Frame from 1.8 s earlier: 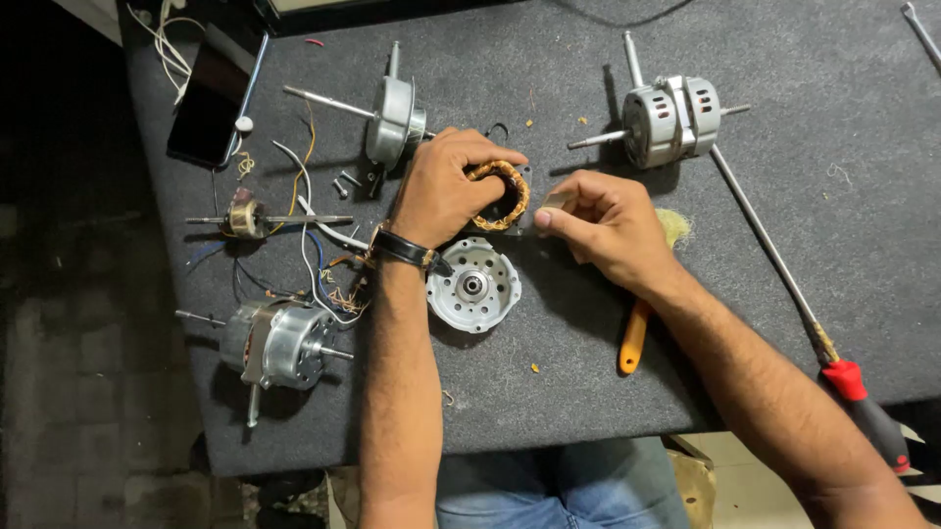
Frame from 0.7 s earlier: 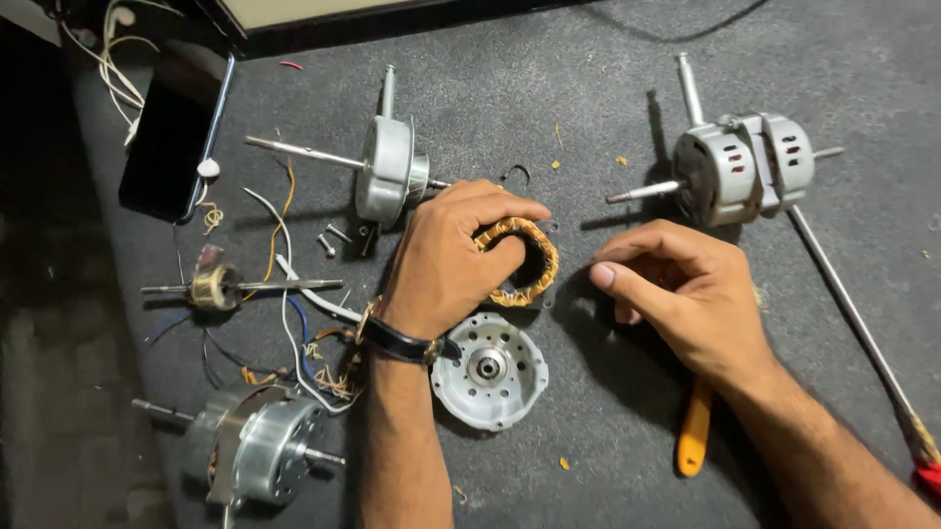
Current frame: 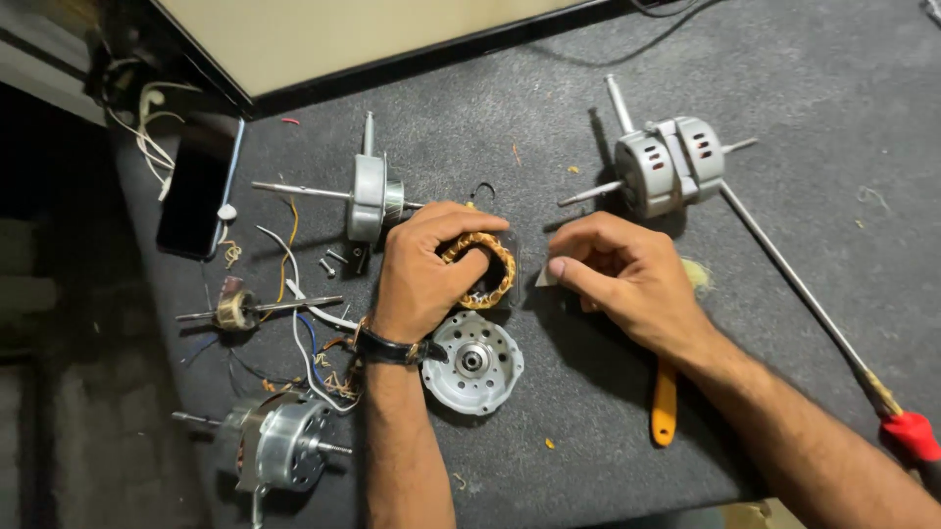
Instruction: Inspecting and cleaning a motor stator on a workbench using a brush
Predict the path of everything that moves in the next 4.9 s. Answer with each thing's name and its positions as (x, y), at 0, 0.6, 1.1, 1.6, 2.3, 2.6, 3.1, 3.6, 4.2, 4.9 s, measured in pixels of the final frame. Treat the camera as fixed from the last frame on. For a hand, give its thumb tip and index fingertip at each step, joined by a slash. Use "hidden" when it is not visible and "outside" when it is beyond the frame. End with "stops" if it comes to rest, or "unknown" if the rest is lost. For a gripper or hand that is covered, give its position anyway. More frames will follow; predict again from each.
small flat metal blade: (548, 275) (544, 256) (530, 290) (540, 287) (542, 278) (540, 277) (541, 277) (534, 292) (527, 296) (532, 289)
right hand: (551, 266)/(550, 244) (544, 255)/(541, 234) (536, 286)/(529, 280) (543, 284)/(537, 281) (552, 279)/(542, 273) (550, 276)/(541, 271) (551, 275)/(545, 269) (542, 291)/(536, 286) (538, 298)/(531, 290) (536, 288)/(531, 280)

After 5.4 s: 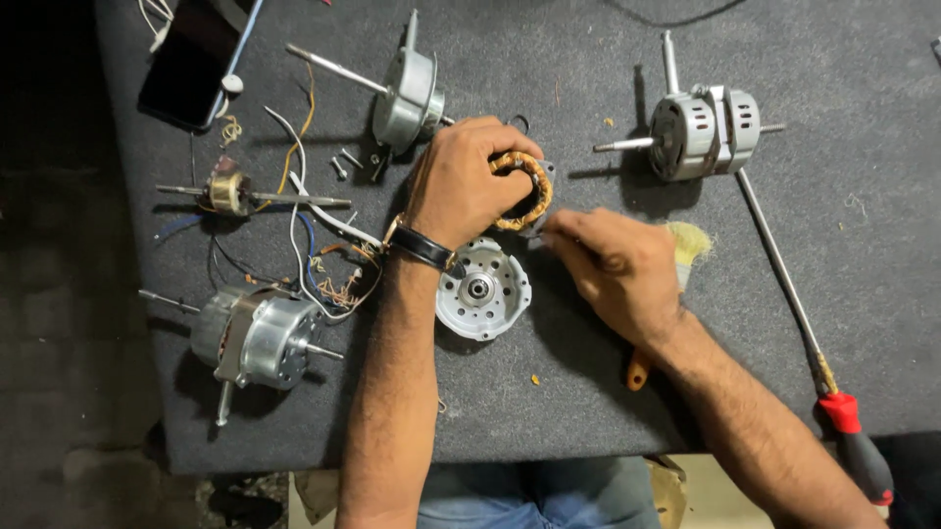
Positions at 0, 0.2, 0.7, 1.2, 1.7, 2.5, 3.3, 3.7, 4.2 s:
small flat metal blade: (538, 240) (554, 224) (538, 235) (540, 235) (541, 234) (556, 221) (546, 232) (536, 242) (567, 233)
right hand: (554, 240)/(549, 230) (559, 224)/(555, 213) (546, 234)/(543, 226) (551, 234)/(548, 224) (556, 234)/(551, 225) (563, 220)/(557, 211) (558, 236)/(551, 229) (545, 247)/(543, 240) (570, 233)/(567, 225)

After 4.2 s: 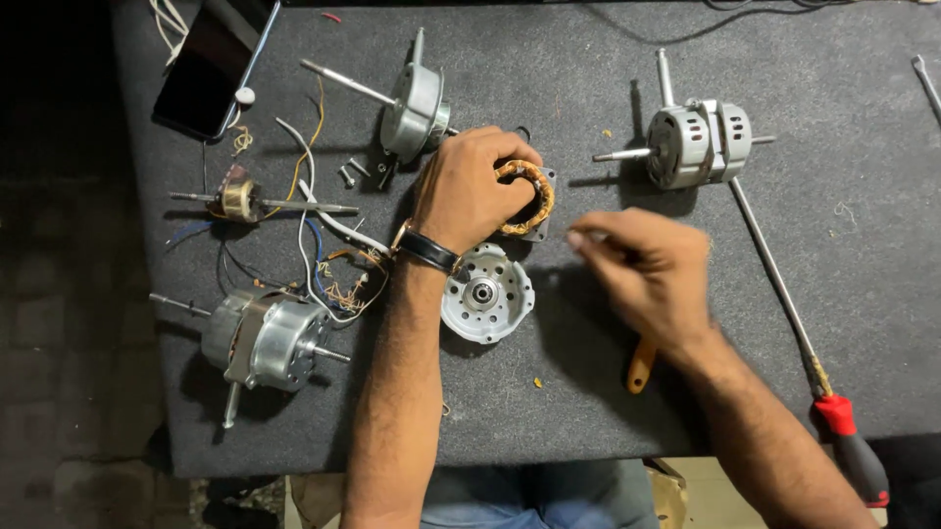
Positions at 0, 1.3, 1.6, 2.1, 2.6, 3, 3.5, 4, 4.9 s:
small flat metal blade: (569, 238) (556, 239) (559, 224) (550, 234) (554, 230) (558, 227) stops

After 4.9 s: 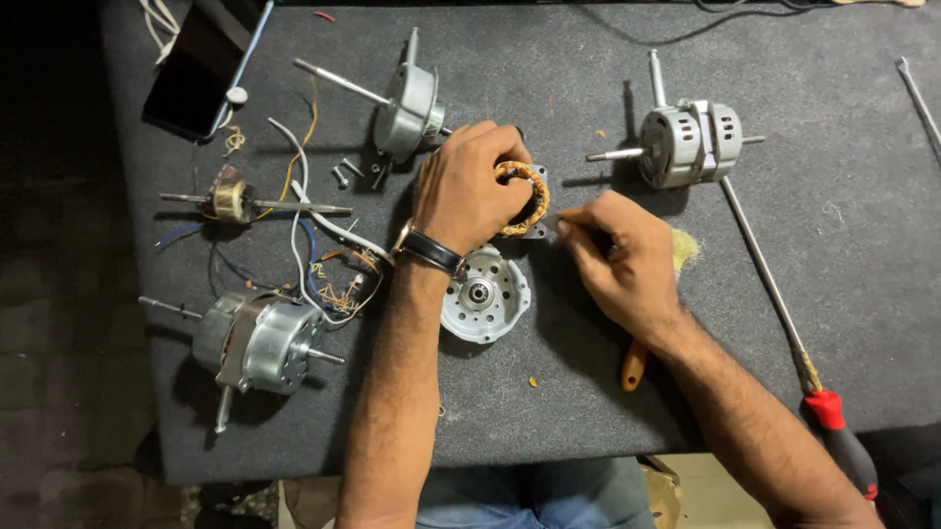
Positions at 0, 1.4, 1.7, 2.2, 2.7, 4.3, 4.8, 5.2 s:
copper-wound motor stator: (516, 198) (513, 200) (514, 196) (513, 188) (513, 186) (526, 182) stops
small flat metal blade: (553, 222) (555, 231) (574, 218) (580, 194) (595, 186) (750, 398) (712, 354) (714, 382)
left hand: (522, 183)/(522, 172) (523, 182)/(521, 171) (519, 180)/(524, 169) (511, 173)/(520, 161) (510, 167)/(517, 159) unknown
right hand: (560, 226)/(560, 219) (562, 236)/(561, 227) (586, 213)/(585, 200) (588, 204)/(584, 187) (596, 207)/(597, 173) (759, 379)/(759, 389) (729, 343)/(727, 348) (731, 368)/(740, 397)

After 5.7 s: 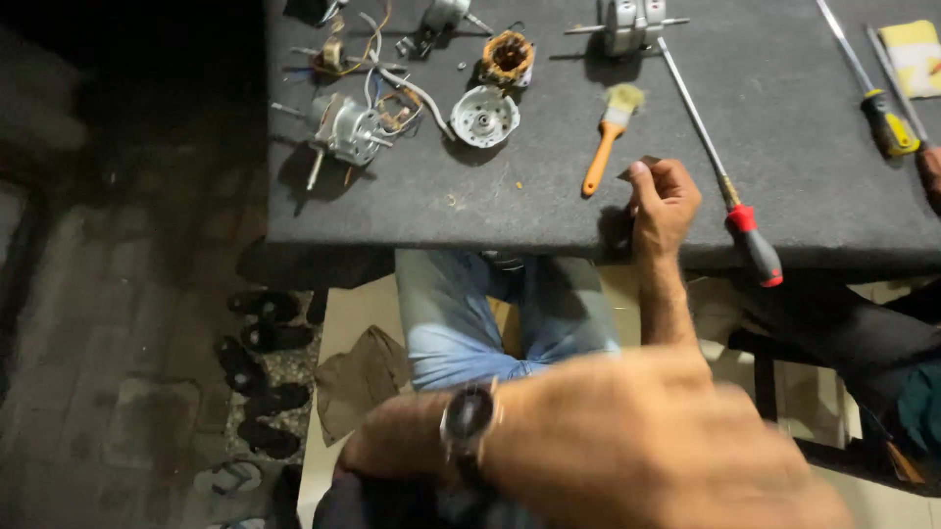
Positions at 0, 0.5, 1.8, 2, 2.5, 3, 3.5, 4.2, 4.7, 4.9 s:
small flat metal blade: (626, 173) (619, 171) (618, 167) (619, 166) (615, 163) (570, 42) (556, 19) (540, 13) (534, 32) (535, 37)
grey vented fan motor: (634, 23) (634, 23) (634, 23) (634, 23) (634, 23) (634, 23) (626, 13) stops
left hand: (743, 483)/(763, 462) (492, 171)/(492, 156) (479, 160)/(481, 145) (478, 158)/(480, 145) (472, 151)/(471, 140) (497, 96)/(496, 20) (535, 86)/(513, 10) (513, 0)/(512, 27) (511, 3)/(506, 34) (513, 5)/(507, 37)
right hand: (629, 166)/(631, 173) (627, 164)/(626, 169) (623, 158)/(620, 166) (625, 158)/(621, 166) (624, 159)/(621, 165) (566, 28)/(568, 34) (553, 13)/(553, 23) (539, 11)/(538, 16) (530, 34)/(535, 38) (531, 39)/(535, 41)

